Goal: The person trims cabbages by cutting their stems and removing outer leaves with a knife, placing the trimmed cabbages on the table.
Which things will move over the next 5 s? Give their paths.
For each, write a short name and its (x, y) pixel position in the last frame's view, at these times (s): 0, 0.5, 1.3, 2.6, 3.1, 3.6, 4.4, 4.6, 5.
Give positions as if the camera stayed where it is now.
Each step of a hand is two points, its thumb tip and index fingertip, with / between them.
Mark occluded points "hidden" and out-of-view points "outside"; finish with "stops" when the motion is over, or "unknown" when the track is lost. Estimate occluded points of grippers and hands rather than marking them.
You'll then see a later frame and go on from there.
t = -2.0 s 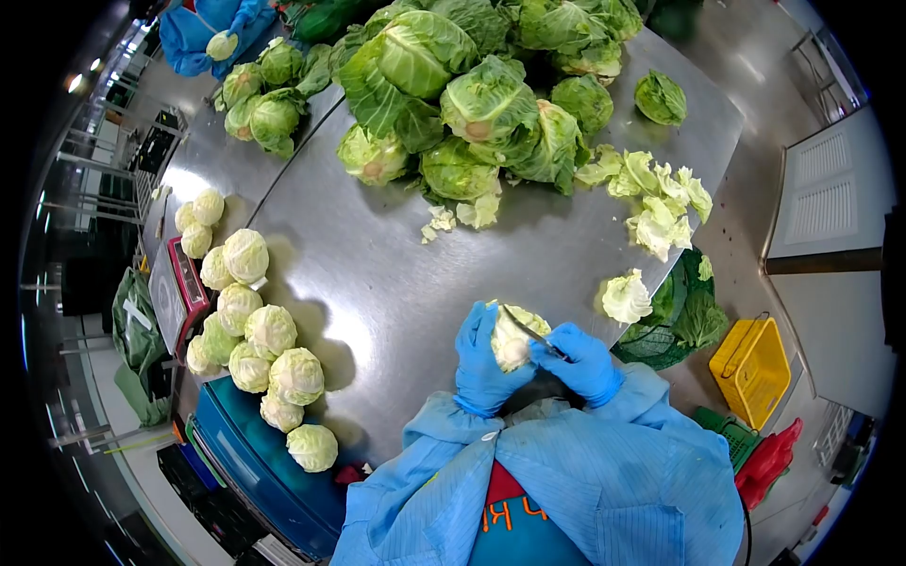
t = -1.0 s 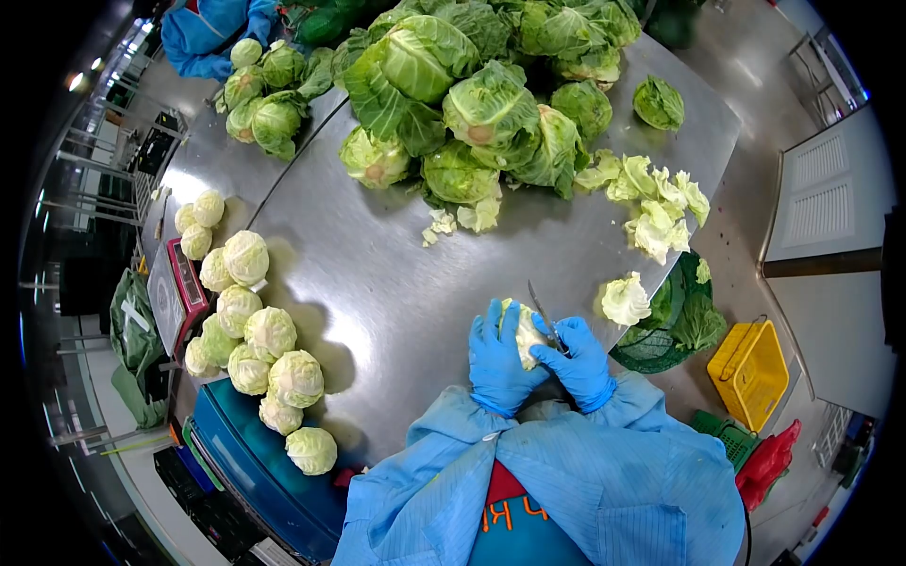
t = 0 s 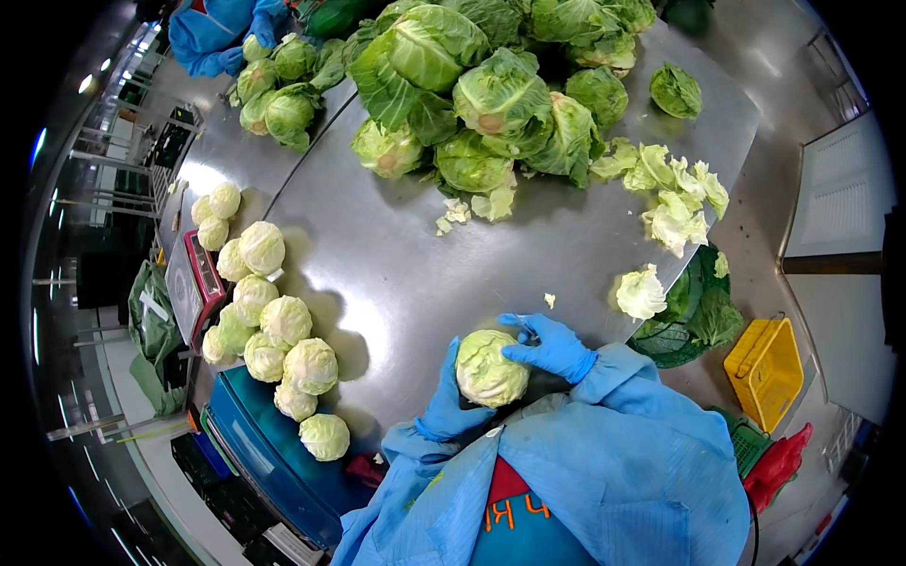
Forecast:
pale cabbage with loose leaves: (491, 368) (490, 363) (489, 363) (482, 349) (495, 354) (493, 340) (486, 343) (477, 350) (477, 338)
small curved knife: (527, 337) (526, 290) (510, 334) (546, 326) (522, 340) (555, 292) (511, 323) (497, 332) (531, 341)
left hand: (498, 408)/(465, 343) (487, 378)/(465, 334) (490, 378)/(485, 336) (463, 376)/(483, 318) (478, 369)/(495, 331) (466, 348)/(487, 328) (444, 345)/(478, 326) (447, 352)/(482, 333) (468, 349)/(470, 325)
right hand: (505, 351)/(506, 321) (512, 317)/(522, 305) (521, 353)/(522, 338) (520, 346)/(509, 313) (532, 373)/(520, 344) (563, 329)/(557, 294) (565, 303)/(571, 264) (496, 365)/(494, 318) (502, 349)/(514, 329)

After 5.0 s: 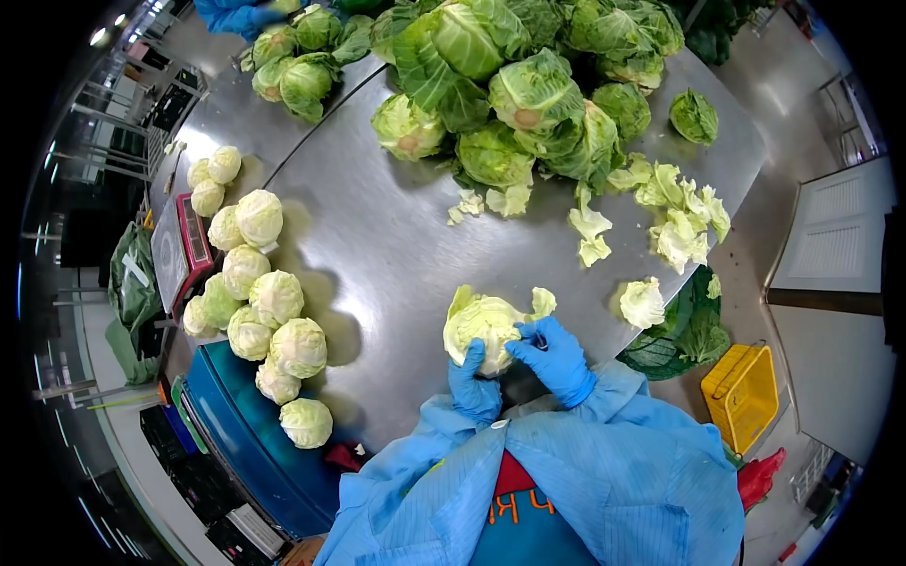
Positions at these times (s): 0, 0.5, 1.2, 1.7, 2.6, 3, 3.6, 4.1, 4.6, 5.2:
pale cabbage with loose leaves: (484, 333) (488, 331) (484, 328) (473, 325) (388, 328) (465, 321) (518, 325) (519, 320) (516, 319) (506, 321)
small curved knife: (538, 340) (552, 337) (550, 337) (514, 281) (503, 342) (515, 340) (532, 338) (524, 317) (554, 309) (526, 286)
left hand: (476, 343)/(476, 319) (479, 336)/(479, 313) (466, 331)/(482, 312) (475, 368)/(474, 301) (389, 333)/(400, 302) (465, 348)/(446, 292) (545, 351)/(492, 299) (549, 342)/(498, 297) (547, 344)/(496, 299) (535, 333)/(507, 285)
right hand: (510, 345)/(521, 326) (532, 383)/(538, 383) (528, 383)/(512, 364) (490, 289)/(481, 272) (486, 319)/(482, 292) (623, 300)/(603, 305) (543, 358)/(549, 352) (538, 332)/(544, 334) (544, 325)/(552, 302) (524, 318)/(531, 295)

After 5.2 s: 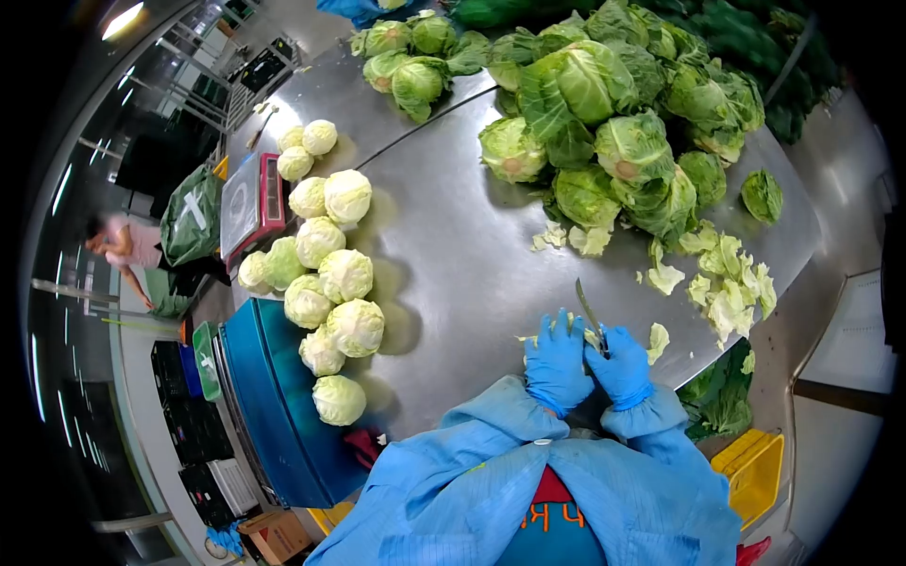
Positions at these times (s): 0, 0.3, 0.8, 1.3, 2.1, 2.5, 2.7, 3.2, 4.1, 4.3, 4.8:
pale cabbage with loose leaves: (566, 348) (571, 350) (573, 357) (573, 350) (539, 357) (530, 357) stops
small curved knife: (592, 320) (631, 324) (618, 330) (605, 335) (595, 337) hidden hidden hidden (562, 324) stops
large trimmed cabbage: (347, 197) (347, 197) (347, 197) (347, 197) (347, 197) (344, 191) (353, 188) (289, 246) (292, 267) stops
round trimmed cabbage: (310, 198) (310, 198) (310, 198) (310, 198) (310, 198) (310, 198) (310, 198) (310, 198) (312, 195) (316, 195) (363, 182)
left hand: (588, 366)/(575, 316) (593, 364)/(570, 320) (597, 373)/(567, 318) (596, 370)/(562, 319) (532, 351)/(517, 312) (368, 195)/(318, 180) (377, 194)/(331, 174) (308, 241)/(258, 237) (322, 181)/(268, 196) (329, 187)/(289, 188) (373, 192)/(341, 163)
right hand: (584, 349)/(594, 329) (609, 334)/(604, 341) (632, 334)/(645, 315) (595, 333)/(594, 341) (572, 350)/(585, 311) (552, 362)/(557, 326) (548, 364)/(552, 331) (546, 363)/(548, 332) (544, 355)/(546, 328) stops

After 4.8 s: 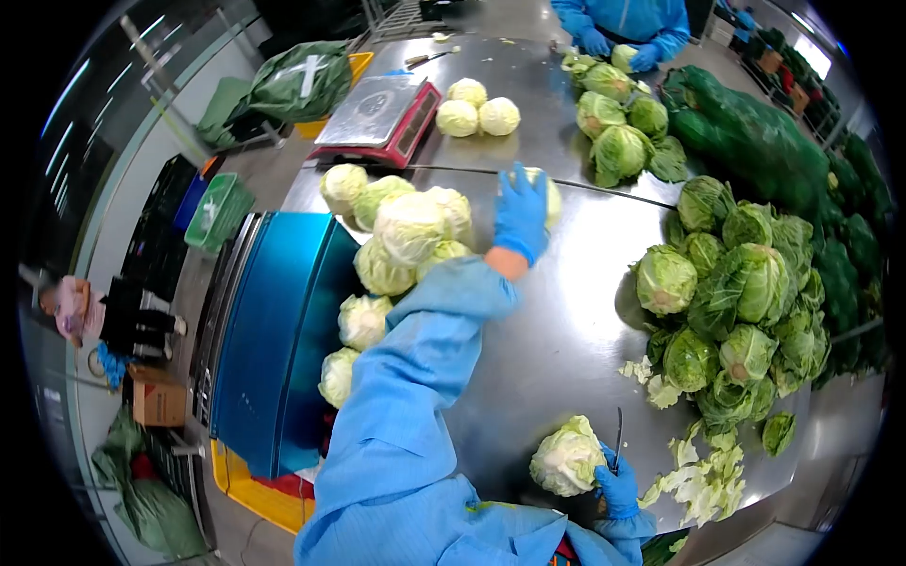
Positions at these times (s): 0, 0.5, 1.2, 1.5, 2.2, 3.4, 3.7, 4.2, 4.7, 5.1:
pale cabbage with loose leaves: (569, 457) (567, 461) (568, 466) (577, 469) (568, 473) (547, 466) (578, 477) (621, 470) (601, 475) (604, 474)
small curved knife: (617, 450) (614, 454) (607, 472) (604, 478) (600, 456) (618, 485) (623, 491) (631, 477) (603, 490) (603, 485)
round trimmed cabbage: (531, 202) (384, 301) (374, 291) stops
left hand: (539, 222)/(535, 173) (417, 338)/(365, 289) (475, 388)/(442, 323) (579, 499)/(596, 446) (560, 497)/(574, 446) (528, 437)/(554, 435) (582, 469)/(582, 452) (611, 500)/(626, 444) (593, 503)/(600, 445) (596, 504)/(603, 448)
right hand: (594, 469)/(598, 446) (589, 477)/(595, 448) (585, 480)/(592, 449) (592, 475)/(592, 456) (588, 469)/(590, 460) (673, 515)/(685, 507) (615, 497)/(627, 480) (636, 482)/(623, 478) (601, 507)/(603, 507) (605, 499)/(601, 501)

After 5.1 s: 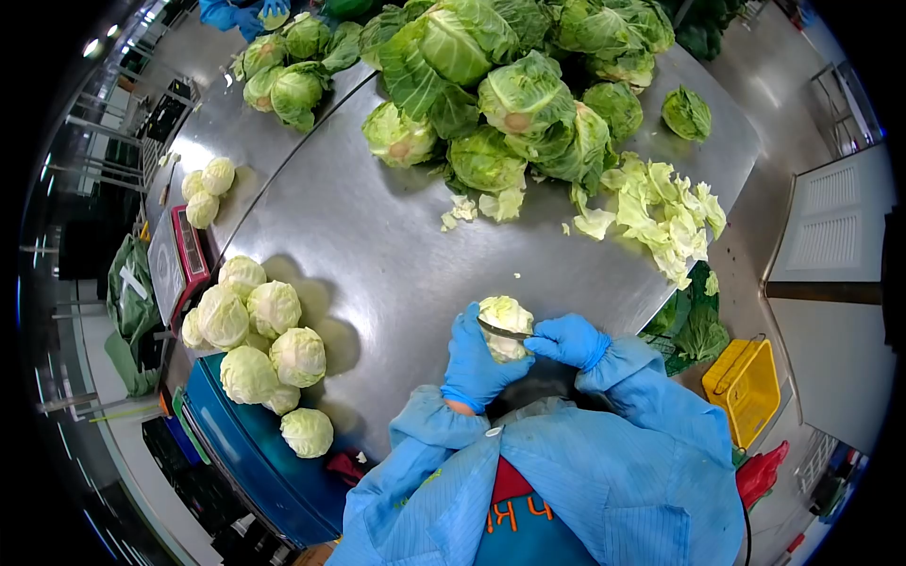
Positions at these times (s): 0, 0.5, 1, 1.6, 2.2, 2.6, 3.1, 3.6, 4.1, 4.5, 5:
pale cabbage with loose leaves: (503, 328) (501, 326) (503, 325) (502, 317) (493, 337) (473, 346) (471, 341) (454, 349) (449, 346) (443, 348) (427, 373)
small curved knife: (515, 335) (507, 323) (519, 321) (501, 293) (649, 271) (584, 298) (491, 331) (601, 229) (479, 290) (542, 323) (465, 318)
large pale cabbage leaf: hidden hidden hidden hidden (559, 267) (634, 262) stops
left hand: (526, 358)/(477, 309) (521, 351)/(485, 310) (529, 354)/(480, 303) (528, 334)/(479, 289) (516, 334)/(451, 295) (492, 375)/(448, 313) (494, 370)/(465, 308) (434, 363)/(449, 317) (414, 355)/(445, 314) (402, 358)/(441, 314) (391, 352)/(433, 328)
right hand: (528, 348)/(536, 347) (519, 337)/(522, 340) (520, 342)/(529, 332) (504, 325)/(514, 304) (612, 270)/(621, 267) (619, 280)/(627, 257) (490, 344)/(486, 323) (594, 254)/(595, 241) (474, 323)/(472, 305) (547, 374)/(532, 366) (455, 358)/(441, 336)

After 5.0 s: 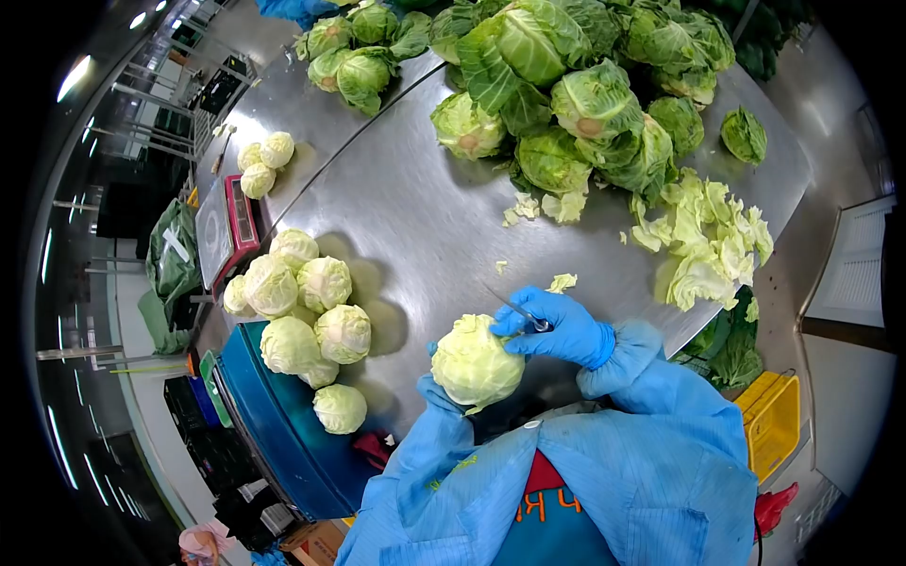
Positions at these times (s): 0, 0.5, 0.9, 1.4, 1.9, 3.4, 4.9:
pale cabbage with loose leaves: (477, 362) (481, 370) (504, 369) (511, 358) (516, 359) (521, 337) (534, 327)
small curved knife: (524, 313) (619, 255) (522, 330) (549, 317) (558, 300) (570, 325) (541, 323)
left hand: (443, 338)/(487, 320) (445, 344)/(494, 322) (480, 391)/(520, 327) (497, 383)/(521, 313) (497, 384)/(525, 312) (502, 352)/(517, 312) (554, 357)/(503, 300)
right hand: (509, 350)/(498, 327) (601, 270)/(606, 263) (518, 367)/(511, 325) (536, 344)/(533, 329) (546, 313)/(549, 294) (545, 344)/(540, 300) (549, 334)/(565, 344)

